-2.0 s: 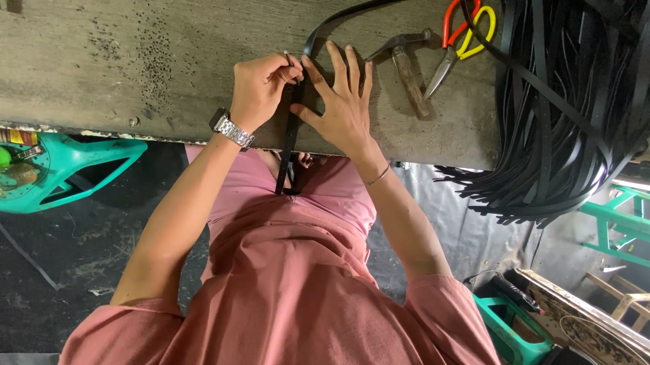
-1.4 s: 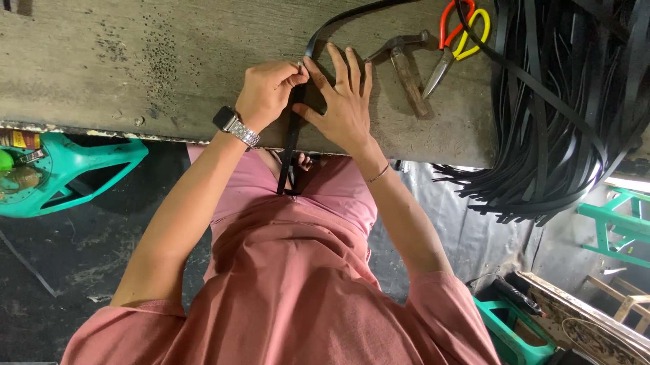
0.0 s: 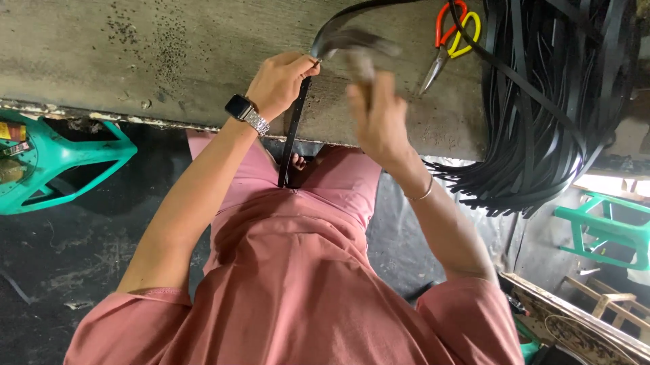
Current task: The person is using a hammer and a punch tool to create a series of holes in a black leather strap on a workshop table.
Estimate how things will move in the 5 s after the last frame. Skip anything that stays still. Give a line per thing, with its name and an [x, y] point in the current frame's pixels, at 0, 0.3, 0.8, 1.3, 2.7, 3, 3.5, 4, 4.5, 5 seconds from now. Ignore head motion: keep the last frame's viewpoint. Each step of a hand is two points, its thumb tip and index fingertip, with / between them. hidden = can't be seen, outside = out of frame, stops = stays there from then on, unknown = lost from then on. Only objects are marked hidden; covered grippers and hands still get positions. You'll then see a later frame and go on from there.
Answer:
hammer with wooden handle: [361, 61] [427, 64] [407, 65] [409, 71] [409, 71] [409, 71] [409, 71] [409, 71] [411, 70] [394, 47]
thin metal hole punch: [317, 62] [316, 65] [316, 62] [299, 43] [309, 42] [307, 41] [308, 41] [310, 42] [316, 46] [318, 49]
black leather strap: [318, 43] [319, 47] [318, 43] [320, 39] [323, 35] stops
left hand: [309, 65]/[312, 72] [308, 66]/[311, 73] [311, 69]/[313, 74] [307, 46]/[312, 56] [310, 47]/[315, 52] [309, 46]/[314, 51] [311, 47]/[314, 52] [312, 52]/[315, 55] [313, 55]/[319, 57] [318, 55]/[318, 57]
right hand: [362, 87]/[369, 89] [393, 94]/[421, 96] [395, 79]/[410, 54] [306, 85]/[315, 55] [305, 84]/[315, 51] [305, 84]/[316, 53] [305, 85]/[317, 54] [305, 84]/[317, 54] [406, 88]/[420, 72] [382, 77]/[388, 74]

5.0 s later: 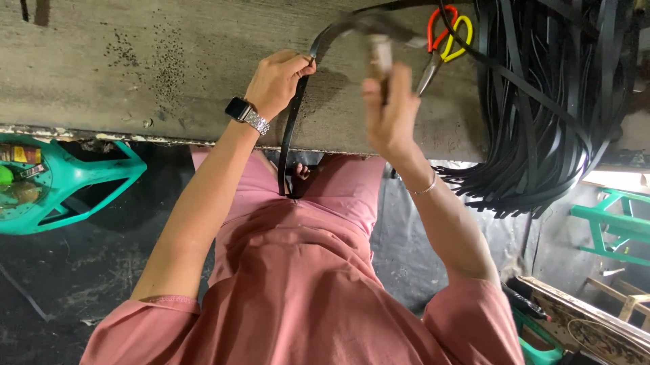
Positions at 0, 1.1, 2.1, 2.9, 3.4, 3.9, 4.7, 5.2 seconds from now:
hammer with wooden handle: [381, 53] [383, 55] [397, 65] [396, 72] stops
thin metal hole punch: [311, 60] [312, 60] [313, 60] [199, 24] [169, 48] stops
black leather strap: [317, 43] [321, 37] [321, 38] [317, 48] [317, 48] [346, 55] [382, 90] outside
left hand: [312, 65]/[312, 67] [315, 70]/[312, 71] [314, 66]/[312, 68] [200, 19]/outside [268, 103]/[267, 92] [317, 134]/[321, 121] [373, 54]/[395, 77] outside
right hand: [372, 83]/[380, 80] [378, 84]/[381, 98] [378, 83]/[390, 55] [323, 77]/[331, 51] [319, 90]/[314, 76] [349, 90]/[326, 68] [385, 126]/[369, 119] [457, 84]/[443, 88]

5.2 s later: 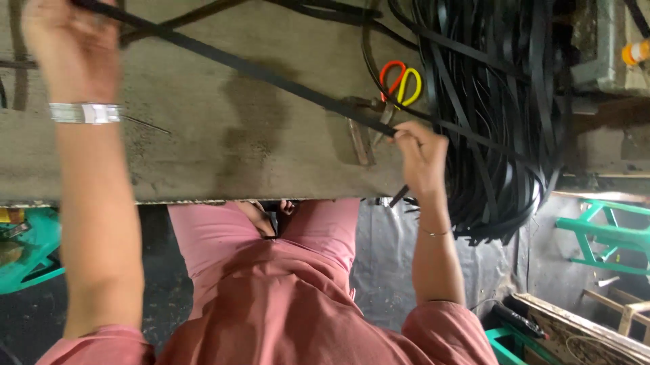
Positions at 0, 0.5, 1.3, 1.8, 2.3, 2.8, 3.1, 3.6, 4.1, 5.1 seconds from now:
black leather strap: [239, 65] outside outside hidden hidden hidden hidden hidden hidden hidden
black leather strap: [472, 136] [472, 136] [472, 136] [477, 123] [459, 182] [284, 105] [323, 82] [259, 95] [265, 94] [266, 114]
left hand: outside outside outside [248, 66]/[248, 63] [339, 147]/[343, 158] [239, 31]/[258, 59] [288, 139]/[305, 157] [270, 82]/[274, 98] [261, 106]/[257, 103] [269, 152]/[266, 117]
right hand: [402, 136]/[391, 139] outside outside [401, 81]/[410, 78] [389, 141]/[390, 139] [324, 175]/[320, 183] [323, 122]/[307, 128] [290, 128]/[272, 146] [273, 132]/[278, 144] [328, 268]/[304, 264]

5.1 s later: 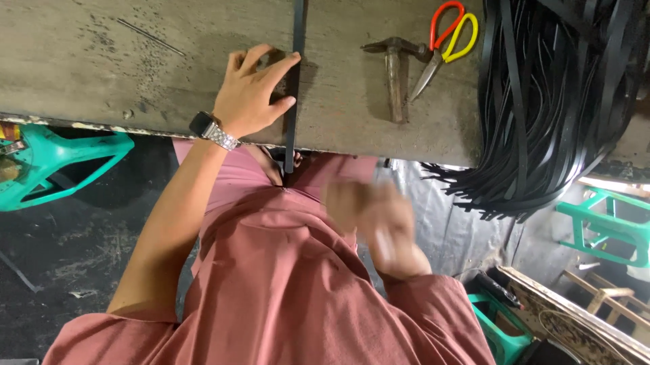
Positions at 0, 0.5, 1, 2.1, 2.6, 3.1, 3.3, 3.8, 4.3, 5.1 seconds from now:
thin metal hole punch: [151, 38] [151, 38] [151, 38] hidden [174, 47] [265, 56] [297, 100] [291, 71] [293, 84] [298, 88]
black leather strap: [298, 51] [303, 73] [312, 73] [311, 68] [309, 46] [314, 49] [317, 51] [312, 68] stops
left hand: [293, 97]/[296, 55] [297, 108]/[306, 62] [304, 116]/[315, 63] [204, 60]/[210, 41] [162, 34]/[167, 41] [262, 61]/[272, 60] [294, 83]/[310, 76] [295, 82]/[297, 89] [300, 84]/[299, 84] [307, 89]/[303, 92]
right hand: [372, 240]/[348, 233] outside outside [302, 120]/[307, 88] [301, 119]/[308, 88] [304, 119]/[312, 89] [305, 119]/[315, 93] [295, 127]/[312, 82] stops

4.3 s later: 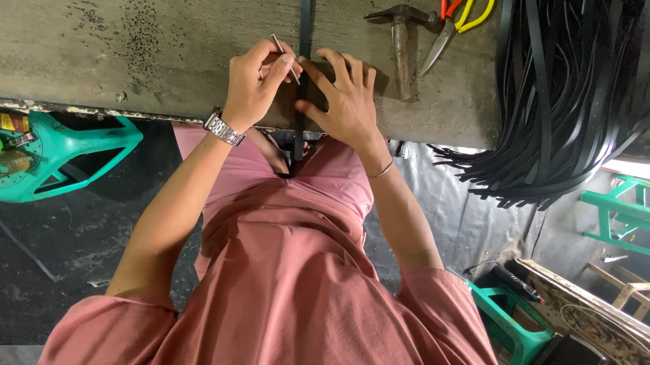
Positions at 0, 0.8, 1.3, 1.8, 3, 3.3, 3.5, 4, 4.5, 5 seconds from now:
hammer with wooden handle: [402, 46] [402, 46] [402, 46] [402, 46] [405, 42] [390, 70] [340, 95] [348, 96] [370, 76] [403, 59]
thin metal hole punch: [285, 59] [291, 64] [292, 63] [294, 63] [310, 81] [309, 81] [310, 81] [316, 74] [309, 78] [307, 79]
left hand: [293, 58]/[293, 59] [301, 65]/[298, 69] [298, 63]/[298, 66] [300, 66]/[298, 70] [304, 85]/[311, 84] [312, 82]/[308, 84] [315, 84]/[307, 86] [311, 84]/[310, 80] [306, 84]/[308, 82] [298, 75]/[306, 69]
right hand: [294, 109]/[303, 62] [290, 110]/[305, 57] [291, 110]/[305, 57] [290, 110]/[305, 57] [400, 64]/[415, 57] [376, 97]/[385, 107] [335, 124]/[355, 131] [341, 128]/[356, 143] [364, 107]/[380, 125] [351, 83]/[352, 68]

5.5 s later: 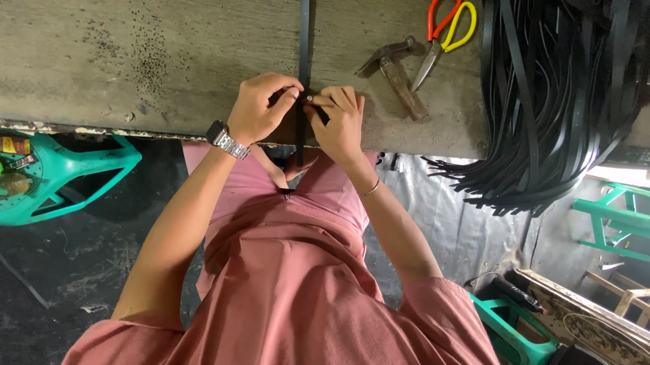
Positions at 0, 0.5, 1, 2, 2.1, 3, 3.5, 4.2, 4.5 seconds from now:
black leather strap: [304, 59] [303, 49] [300, 21] stops
left hand: [295, 87]/[301, 85] [294, 86]/[300, 85] [285, 80]/[291, 63] [296, 85]/[299, 55] [294, 86]/[291, 49] [234, 54]/[215, 13] [230, 68]/[211, 24] [202, 43]/[169, 3] [265, 93]/[271, 75]
right hand: [310, 106]/[312, 104] [316, 104]/[317, 105] [335, 79]/[352, 57] [319, 97]/[320, 89] [320, 97]/[321, 90] [320, 97]/[322, 91] [320, 96]/[321, 92] [319, 98]/[322, 93] [317, 99]/[319, 86]

